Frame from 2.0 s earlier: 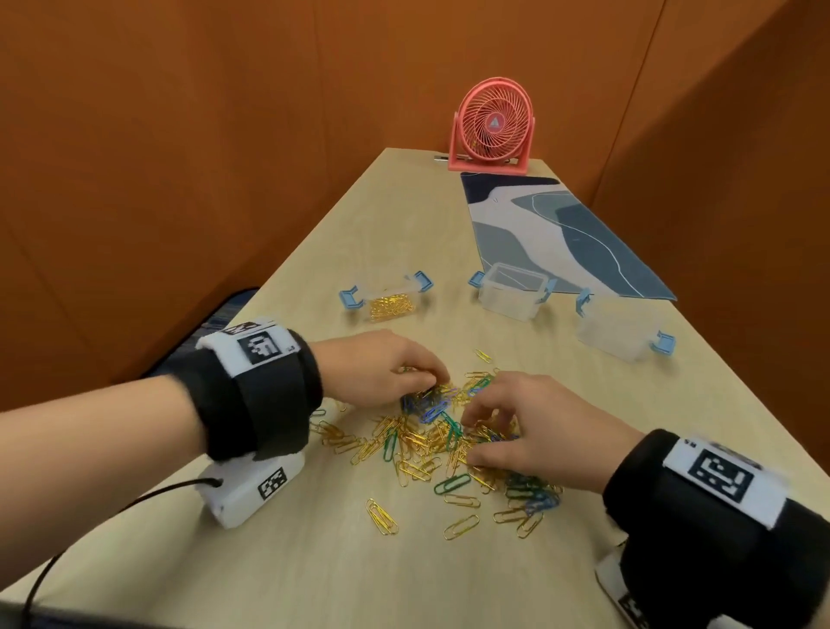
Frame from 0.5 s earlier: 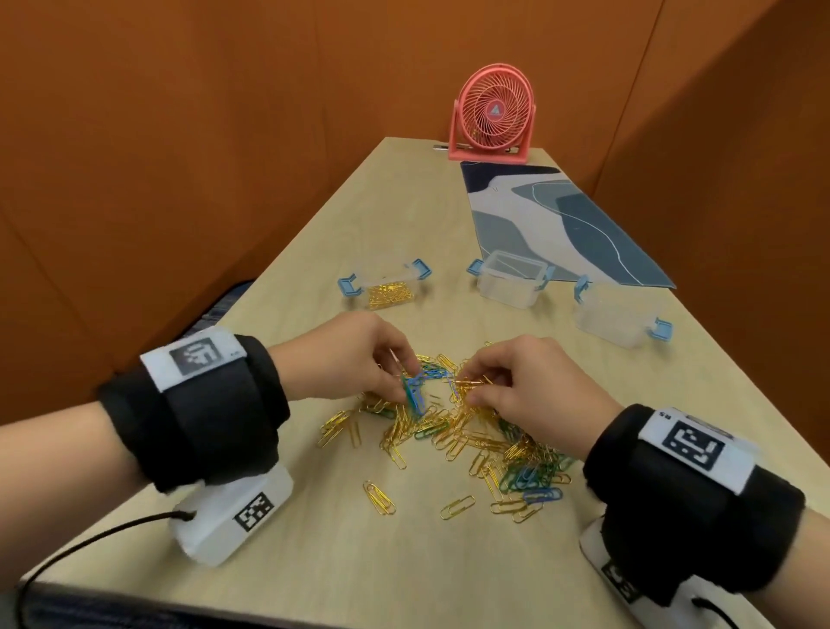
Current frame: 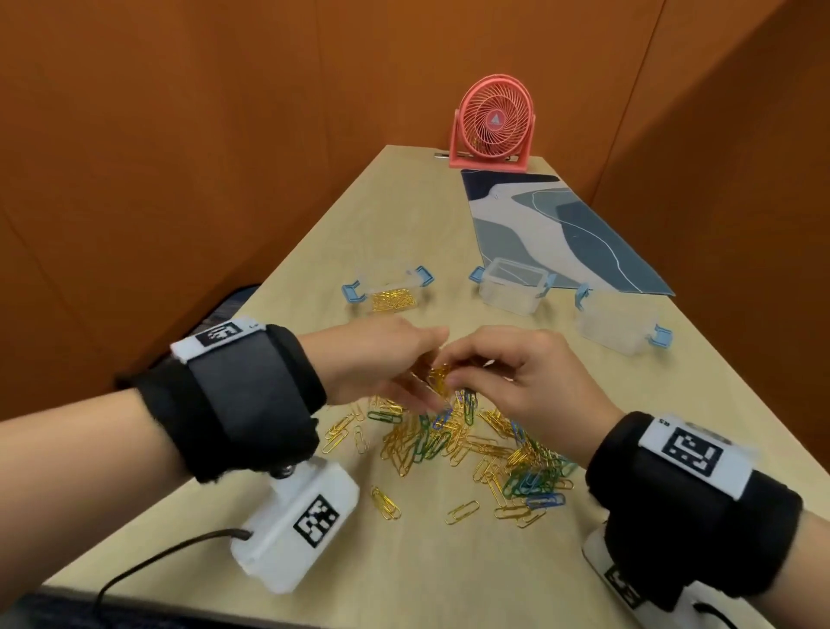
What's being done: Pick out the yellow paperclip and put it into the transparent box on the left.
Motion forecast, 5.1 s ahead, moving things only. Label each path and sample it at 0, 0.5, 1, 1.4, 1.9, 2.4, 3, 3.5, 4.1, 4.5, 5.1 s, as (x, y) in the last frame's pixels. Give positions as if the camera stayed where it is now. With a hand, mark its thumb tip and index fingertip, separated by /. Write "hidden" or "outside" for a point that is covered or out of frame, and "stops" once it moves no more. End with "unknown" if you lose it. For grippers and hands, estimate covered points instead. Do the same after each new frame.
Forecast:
bunch of yellow paperclips: (437, 379) (417, 397) (423, 396) hidden hidden hidden (430, 384) (422, 377) (406, 373) (416, 388) (426, 388)
blue paperclip: hidden hidden hidden hidden hidden hidden hidden (430, 369) (422, 366) (439, 391) (454, 376)
green paperclip: (468, 406) (437, 402) (452, 390) hidden hidden hidden hidden hidden hidden hidden hidden
left hand: (448, 335)/(456, 375) (449, 366)/(468, 396) (434, 383)/(471, 381) (469, 395)/(463, 405) (460, 426)/(454, 379) (474, 420)/(473, 399) (451, 365)/(459, 381) (468, 339)/(456, 359) (431, 353)/(453, 365) (454, 350)/(469, 383) (465, 364)/(488, 384)
right hand: (444, 378)/(430, 365) (485, 362)/(441, 336) (433, 400)/(435, 384) (486, 388)/(476, 378) (498, 418)/(492, 406) (473, 424)/(483, 416) (472, 355)/(467, 354) (494, 348)/(466, 323) (475, 416)/(477, 421) (452, 367)/(451, 367) (450, 375)/(445, 374)

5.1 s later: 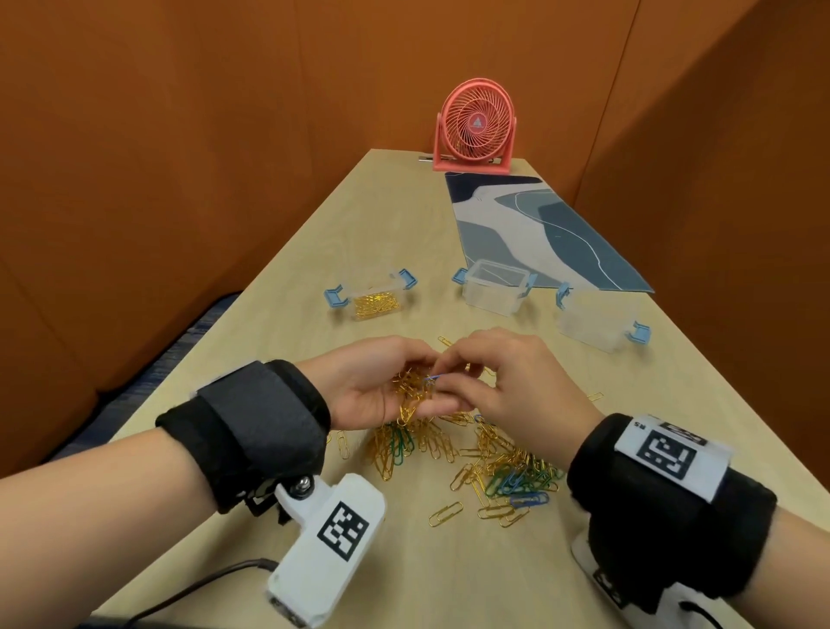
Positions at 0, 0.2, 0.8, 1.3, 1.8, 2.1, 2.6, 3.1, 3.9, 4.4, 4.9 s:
pile of mixed colored paperclips: (460, 449) (460, 449) (460, 449) (460, 449) (460, 449) (460, 449) (460, 449) (460, 449) (446, 424) (449, 432) (426, 427)
bunch of yellow paperclips: (410, 390) (405, 390) (365, 260) (376, 301) hidden hidden hidden hidden hidden hidden hidden
blue paperclip: (433, 377) (434, 362) (469, 422) (469, 422) (469, 422) (469, 422) (469, 422) (469, 422) hidden hidden hidden
left hand: (447, 366)/(470, 384) (438, 356)/(460, 381) (383, 244)/(392, 252) (380, 210)/(398, 245) (386, 328)/(404, 333) (402, 316)/(406, 322) (400, 326)/(405, 307) (399, 348)/(400, 323) (401, 443)/(407, 384) (446, 464)/(468, 407) (400, 365)/(417, 368)
right hand: (432, 377)/(427, 376) (456, 352)/(432, 345) (465, 376)/(459, 383) (579, 385)/(579, 402) (542, 388)/(510, 367) (522, 387)/(493, 375) (502, 456)/(508, 374) (528, 435)/(536, 379) (475, 466)/(457, 405) (474, 400)/(469, 411) (465, 428)/(450, 410)

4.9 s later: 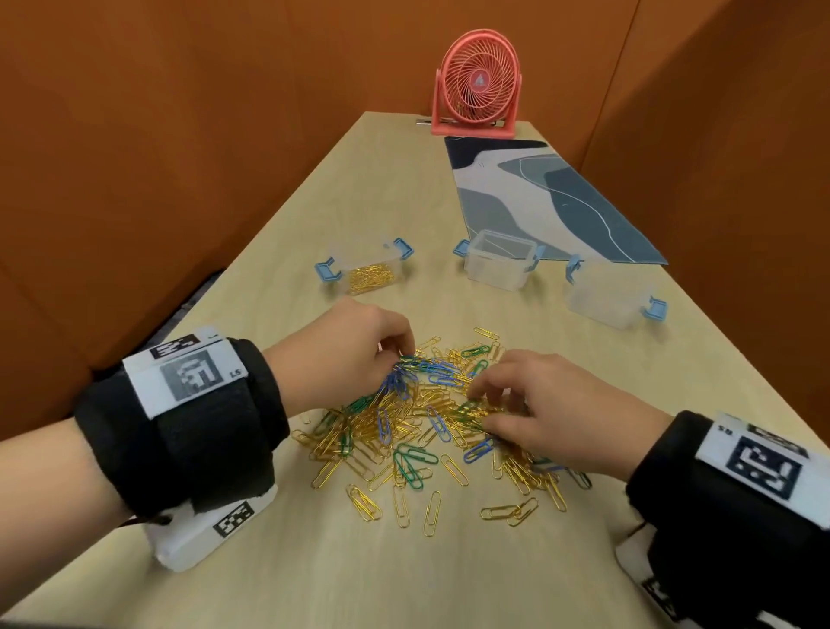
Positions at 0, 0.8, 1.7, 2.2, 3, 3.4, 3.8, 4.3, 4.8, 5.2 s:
pile of mixed colored paperclips: (425, 421) (452, 463) stops
bunch of yellow paperclips: hidden hidden (430, 348) (447, 384) (417, 377) (404, 373) (439, 394) (430, 394) (421, 395) (428, 408)
left hand: (397, 346)/(415, 349) (446, 420)/(454, 379) (432, 351)/(436, 356) (479, 334)/(480, 372) (455, 416)/(450, 404) (417, 336)/(414, 362) (461, 361)/(486, 376) (458, 348)/(441, 368) (459, 363)/(478, 393) (490, 371)/(482, 392)
right hand: (467, 414)/(452, 394) (452, 434)/(448, 385) (487, 365)/(480, 379) (449, 348)/(437, 346) (453, 423)/(453, 408) (452, 362)/(446, 356) (434, 375)/(427, 357) (488, 468)/(472, 401) (521, 404)/(510, 396) (520, 459)/(505, 382)

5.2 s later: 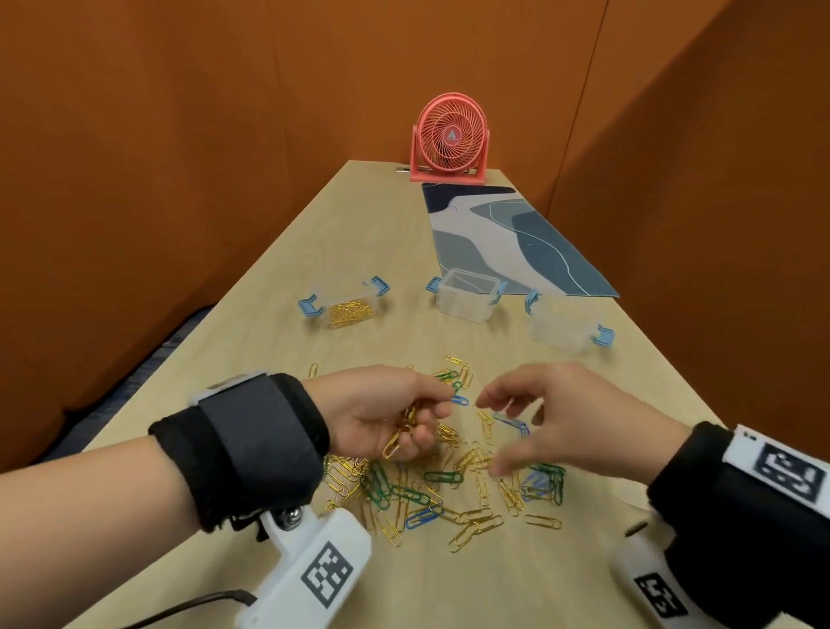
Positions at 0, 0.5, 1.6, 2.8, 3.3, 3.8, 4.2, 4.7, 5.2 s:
bunch of yellow paperclips: (401, 429) (399, 405) (415, 421) (385, 380) (336, 271) (347, 310) hidden hidden hidden
green paperclip: (393, 415) (390, 409) (405, 426) (508, 398) (506, 388) (506, 388) (506, 388) hidden hidden
left hand: (454, 394)/(445, 411) (430, 383)/(442, 398) (434, 378)/(462, 414) (417, 360)/(424, 376) (352, 256)/(364, 268) (358, 237)/(366, 257) (304, 332)/(302, 341) (354, 344)/(384, 341) (337, 357)/(341, 358)
right hand: (478, 469)/(467, 402) (473, 450)/(455, 452) (447, 382)/(444, 372) (512, 392)/(497, 396) (495, 538)/(448, 438) (451, 492)/(454, 421) (481, 509)/(470, 462) (474, 380)/(453, 377) (461, 381)/(434, 375)

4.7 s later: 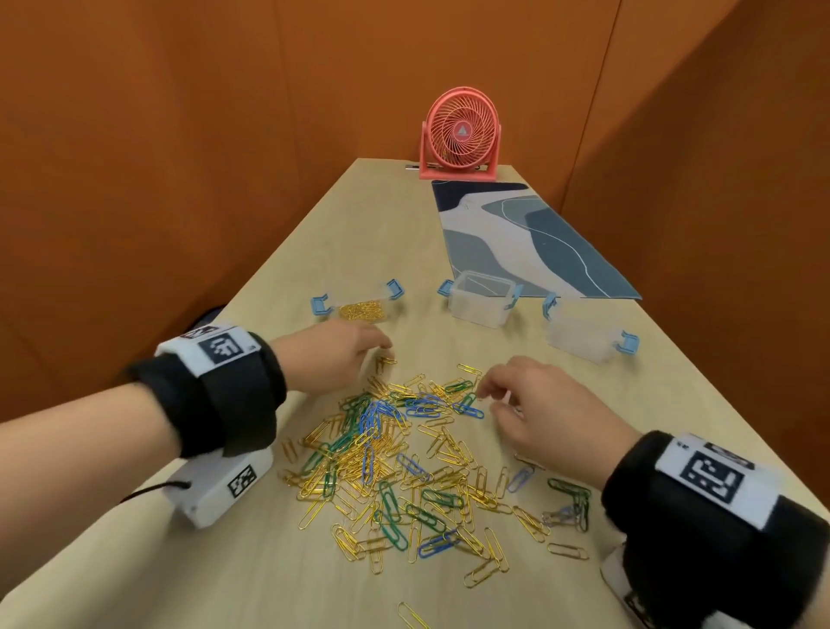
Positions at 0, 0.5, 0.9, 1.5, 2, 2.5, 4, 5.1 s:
pile of mixed colored paperclips: (398, 457) (398, 457) (421, 481) (415, 469) (433, 468) (434, 463) (382, 483) (382, 483)
left hand: (363, 352)/(393, 348) (345, 366)/(349, 366) (392, 613)/(427, 445) (366, 531)/(389, 408) (450, 509)/(460, 445) (433, 497)/(434, 441) (389, 353)/(393, 343) (426, 378)/(447, 405)
right hand: (490, 392)/(467, 388) (476, 393)/(447, 385) (484, 569)/(491, 468) (477, 561)/(463, 463) (455, 525)/(440, 438) (462, 497)/(455, 433) (487, 435)/(467, 411) (415, 399)/(392, 386)

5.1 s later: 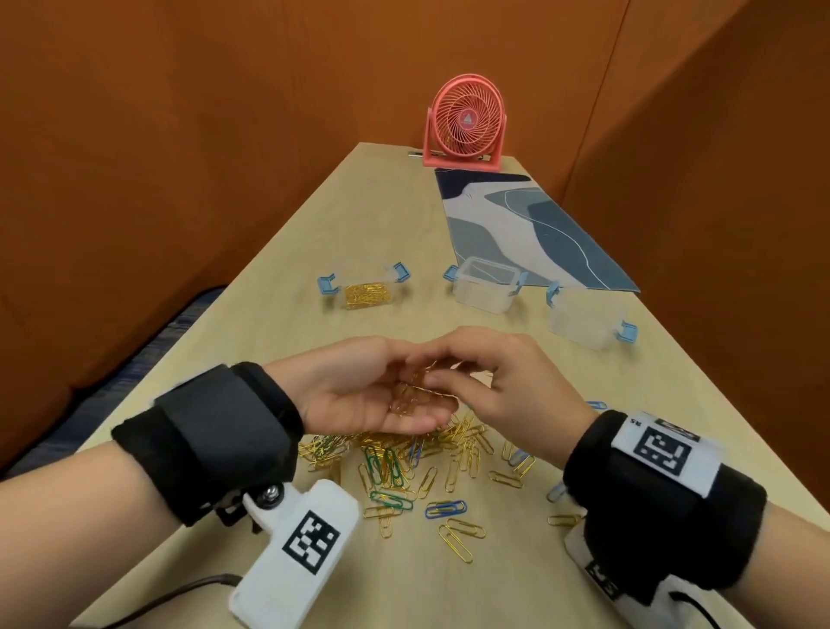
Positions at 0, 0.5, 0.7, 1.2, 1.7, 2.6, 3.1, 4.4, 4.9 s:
pile of mixed colored paperclips: (402, 454) (402, 454) (402, 454) (402, 454) (402, 454) (402, 454) (402, 454) (402, 454) (416, 425)
bunch of yellow paperclips: (410, 398) (408, 405) (408, 407) (407, 413) (406, 409) (405, 401) (348, 287) (365, 293) hidden
left hand: (436, 355)/(456, 382) (388, 377)/(359, 366) (382, 393)/(386, 381) (422, 371)/(444, 407) (416, 367)/(381, 373) (423, 355)/(450, 396) (366, 275)/(373, 290) (291, 461)/(291, 423) (395, 517)/(382, 473)
right hand: (427, 374)/(405, 360) (448, 459)/(431, 412) (463, 434)/(446, 429) (445, 390)/(433, 383) (435, 433)/(428, 399) (436, 374)/(426, 337) (444, 432)/(444, 420) (453, 555)/(458, 497) (540, 555)/(532, 487)

